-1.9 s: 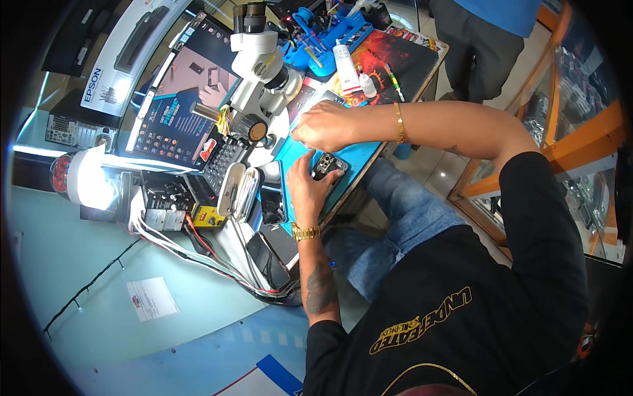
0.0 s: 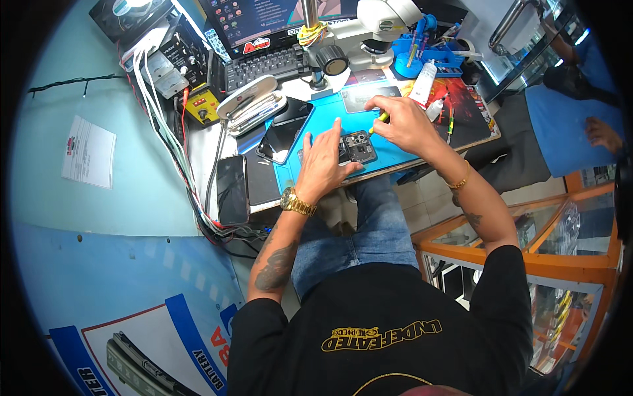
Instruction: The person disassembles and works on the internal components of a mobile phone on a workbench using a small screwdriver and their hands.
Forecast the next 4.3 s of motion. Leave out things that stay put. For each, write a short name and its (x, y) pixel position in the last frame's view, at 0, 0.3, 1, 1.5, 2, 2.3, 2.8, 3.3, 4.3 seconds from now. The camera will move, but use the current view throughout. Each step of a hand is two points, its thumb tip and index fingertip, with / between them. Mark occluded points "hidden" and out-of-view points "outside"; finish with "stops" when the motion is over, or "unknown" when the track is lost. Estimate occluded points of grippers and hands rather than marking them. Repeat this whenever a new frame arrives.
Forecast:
yellow precision screwdriver: (380, 121) (379, 122) hidden hidden hidden (367, 128) (369, 127) (372, 114) (373, 114)
left hand: (358, 168)/(336, 120) (357, 168)/(336, 121) (371, 131)/(367, 123) (368, 141)/(358, 122) (360, 162)/(349, 134) (360, 162)/(350, 131) (359, 155)/(355, 135) (355, 145)/(354, 138) (341, 175)/(323, 128)
right hand: (377, 122)/(373, 107) (375, 122)/(373, 109) (362, 124)/(346, 108) (357, 121)/(346, 106) (361, 125)/(345, 111) (362, 125)/(349, 112) (365, 121)/(355, 110) (374, 112)/(363, 101) (370, 114)/(366, 101)

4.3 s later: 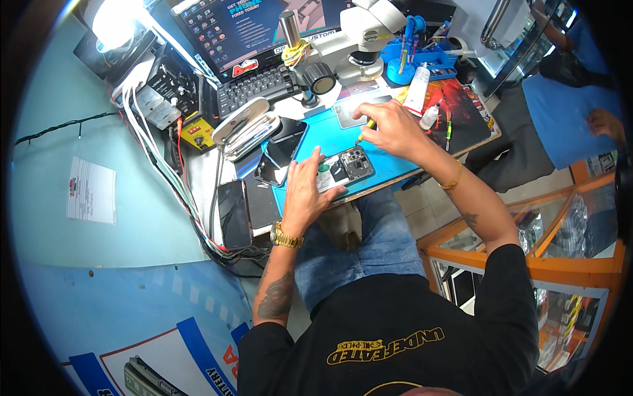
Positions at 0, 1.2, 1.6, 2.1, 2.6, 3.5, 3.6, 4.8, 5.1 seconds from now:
yellow precision screwdriver: (367, 128) hidden hidden hidden hidden (352, 124) (356, 116) (369, 126) hidden
left hand: (340, 191)/(318, 147) (353, 143)/(351, 137) (346, 136)/(344, 130) (341, 135)/(333, 131) (346, 134)/(341, 130) (343, 153)/(336, 142) (340, 147)/(336, 142) (367, 160)/(354, 128) (351, 132)/(349, 128)
right hand: (363, 129)/(358, 115) (339, 136)/(326, 120) (333, 134)/(322, 118) (335, 136)/(324, 121) (331, 130)/(323, 117) (356, 124)/(339, 108) (359, 120)/(345, 103) (365, 123)/(363, 115) (339, 132)/(321, 116)

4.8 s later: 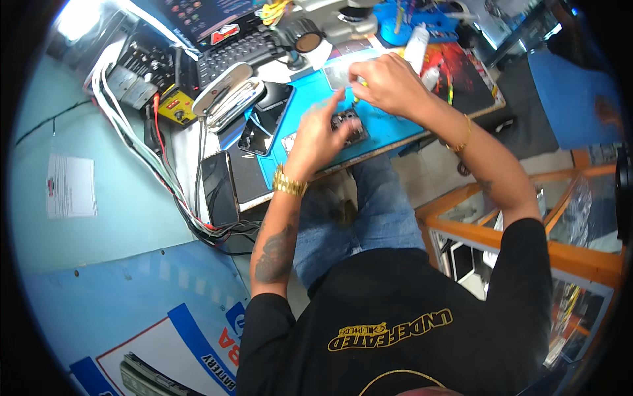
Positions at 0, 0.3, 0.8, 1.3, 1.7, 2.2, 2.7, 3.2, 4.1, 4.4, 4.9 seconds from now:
yellow precision screwdriver: (360, 87) hidden hidden hidden hidden (347, 84) (337, 101) (324, 110) hidden hidden hidden
left hand: (359, 125)/(344, 90) (340, 95)/(339, 91) (335, 97)/(325, 90) (344, 132)/(319, 103) (339, 150)/(320, 110) (321, 124)/(314, 105) (297, 127)/(297, 126) (287, 174)/(260, 147) (281, 144)/(275, 132) (291, 126)/(294, 123) (285, 124)/(283, 119)
right hand: (355, 84)/(353, 76) (327, 94)/(306, 78) (321, 93)/(310, 78) (333, 92)/(326, 84) (333, 91)/(322, 78) (351, 78)/(343, 69) (335, 94)/(332, 88) (323, 108)/(316, 97) (282, 116)/(284, 109) (277, 121)/(256, 111) (269, 120)/(244, 102)

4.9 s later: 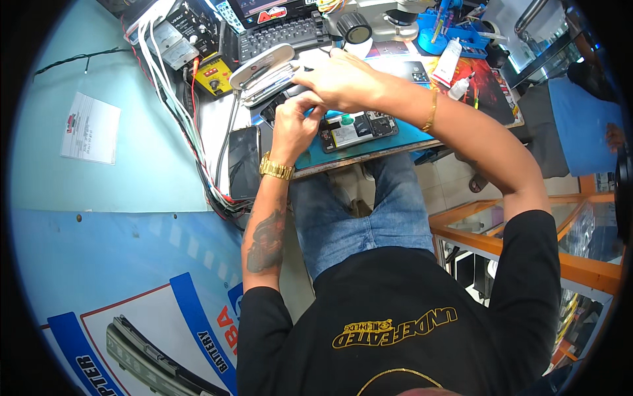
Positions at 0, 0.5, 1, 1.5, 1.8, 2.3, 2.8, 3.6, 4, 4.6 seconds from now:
yellow precision screwdriver: hidden hidden hidden hidden hidden hidden (336, 90) (380, 92) stops
green and black pry tool: (476, 99) (476, 99) (476, 99) (476, 99) (476, 99) (476, 99) (476, 99) (476, 99) (477, 108) (456, 120)
left hand: (324, 107)/(322, 102) (318, 103)/(310, 101) (317, 104)/(310, 99) (316, 100)/(307, 97) (324, 115)/(317, 106) (320, 121)/(317, 116) (323, 118)/(319, 116) (322, 142)/(307, 115) (340, 159)/(300, 113) (342, 151)/(291, 109)
right hand: (310, 100)/(288, 79) (308, 103)/(305, 88) (299, 101)/(284, 90) (302, 98)/(299, 86) (305, 101)/(297, 90) (320, 101)/(301, 86) (340, 91)/(324, 79) (378, 95)/(375, 92) (474, 97)/(482, 94) (456, 124)/(454, 103)

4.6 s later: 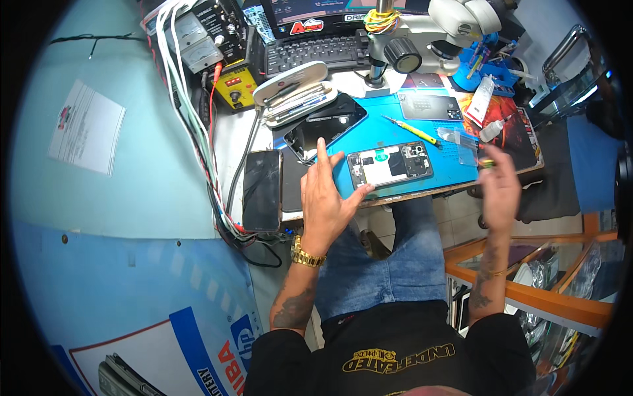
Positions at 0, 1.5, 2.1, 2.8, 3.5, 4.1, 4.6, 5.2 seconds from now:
green and black pry tool: (487, 163) (376, 152) (376, 144) (374, 148) hidden hidden hidden hidden
left hand: (369, 189)/(319, 138) (366, 188)/(353, 178) (366, 186)/(352, 177) (366, 186)/(352, 177) (365, 185)/(351, 176) (365, 185)/(352, 176) (365, 184)/(352, 171) (358, 179)/(355, 165)
right hand: (486, 167)/(486, 145) (370, 167)/(362, 156) (376, 159)/(360, 154) (369, 164)/(356, 156) (377, 157)/(368, 150) (368, 166)/(358, 156) (436, 147)/(432, 139) (422, 131)/(424, 123)

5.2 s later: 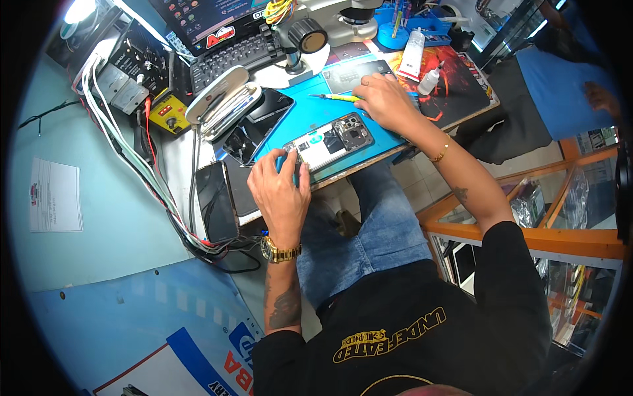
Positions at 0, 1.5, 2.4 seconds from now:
yellow precision screwdriver: (339, 98) (286, 137) (318, 114)
left hand: (302, 167)/(295, 154) (331, 175)/(304, 159) (326, 176)/(306, 161)
right hand: (359, 102)/(359, 94) (303, 135)/(301, 124) (386, 118)/(385, 111)

